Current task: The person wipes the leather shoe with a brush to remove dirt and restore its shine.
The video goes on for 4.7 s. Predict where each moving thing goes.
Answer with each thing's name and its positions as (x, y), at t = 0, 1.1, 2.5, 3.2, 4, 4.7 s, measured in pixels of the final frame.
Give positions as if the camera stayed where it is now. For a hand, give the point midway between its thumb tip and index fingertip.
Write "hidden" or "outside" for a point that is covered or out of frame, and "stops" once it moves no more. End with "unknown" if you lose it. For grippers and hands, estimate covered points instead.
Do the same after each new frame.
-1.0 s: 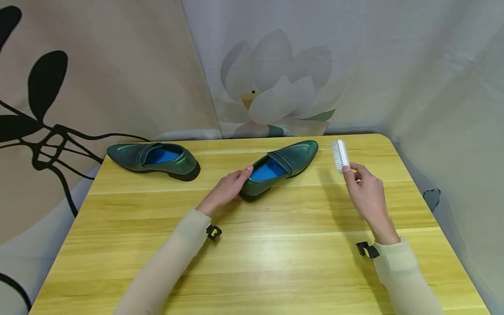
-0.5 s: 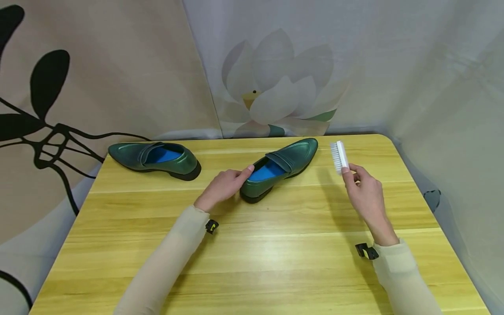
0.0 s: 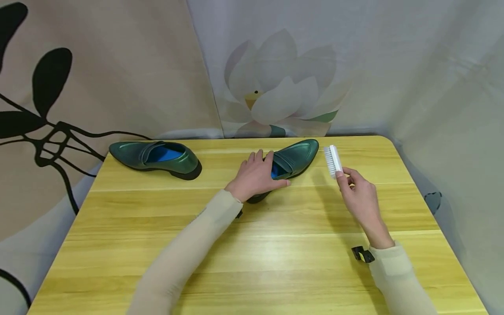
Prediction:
green leather loafer: (284, 166) (251, 164) (227, 165) stops
white shoe brush: (335, 164) (325, 164) (321, 164) stops
left hand: (275, 167) (237, 162) (221, 157) (205, 138) (183, 165) (153, 150)
right hand: (333, 170) (325, 171) (320, 171) stops

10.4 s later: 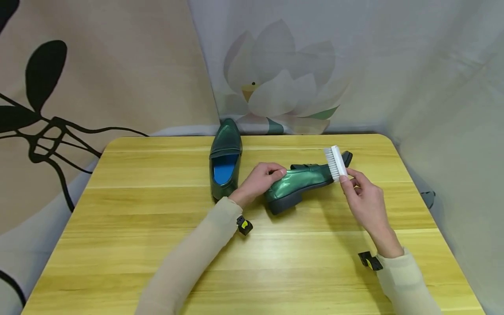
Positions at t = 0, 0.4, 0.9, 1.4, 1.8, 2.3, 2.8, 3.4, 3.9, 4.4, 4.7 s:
white shoe brush: (337, 165) (336, 172) (320, 179) (300, 196) (299, 197) (318, 183) (313, 191) (326, 188) (302, 192) (324, 178) (305, 190)
right hand: (337, 173) (336, 178) (320, 186) (303, 202) (302, 201) (318, 189) (316, 194) (326, 192) (305, 197) (323, 186) (309, 194)

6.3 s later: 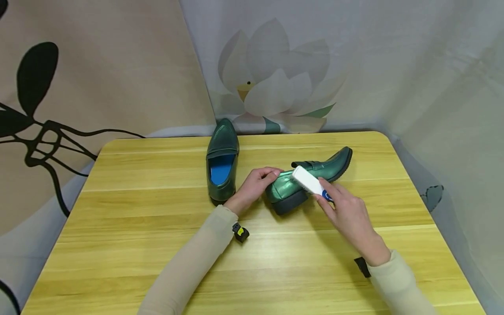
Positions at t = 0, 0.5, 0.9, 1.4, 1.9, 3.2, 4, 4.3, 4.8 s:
green leather loafer: (307, 177) (307, 178) (301, 175) (294, 176) (295, 176) (295, 177) (303, 172) stops
white shoe brush: (312, 184) (316, 179) (294, 204) (327, 177) (330, 177) (328, 181) (313, 179) (310, 180) (317, 176)
right hand: (311, 189) (315, 187) (296, 206) (326, 186) (328, 184) (329, 187) (316, 186) (313, 186) (319, 182)

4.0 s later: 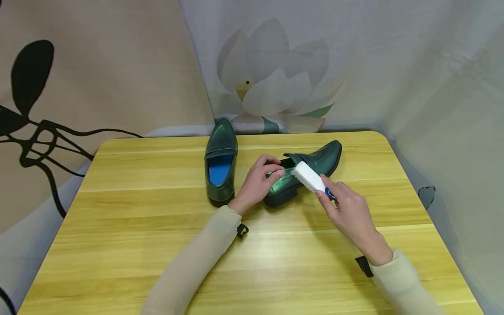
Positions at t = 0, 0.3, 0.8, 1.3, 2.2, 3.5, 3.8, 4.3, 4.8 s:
white shoe brush: (313, 179) (309, 180) (316, 176) (314, 174) (300, 188) (342, 141) (343, 152) (338, 171) (341, 167)
left hand: (279, 170) (280, 173) (280, 172) (278, 170) (271, 164) stops
right hand: (315, 186) (312, 186) (318, 182) (314, 180) (303, 192) (344, 145) (343, 156) (339, 176) (340, 173)

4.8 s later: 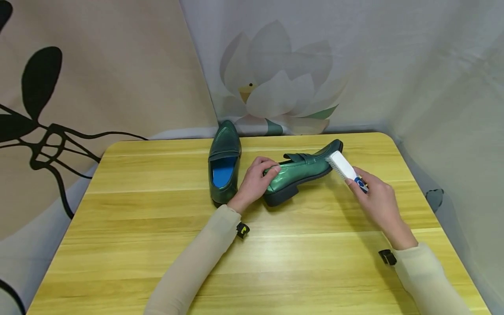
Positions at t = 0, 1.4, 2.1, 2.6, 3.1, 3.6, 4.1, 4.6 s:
white shoe brush: (345, 169) (350, 146) (338, 165) (347, 148) (337, 162) (326, 167) (325, 167) (301, 181)
right hand: (344, 175) (352, 153) (339, 170) (347, 154) (338, 168) (327, 175) (324, 175) (306, 186)

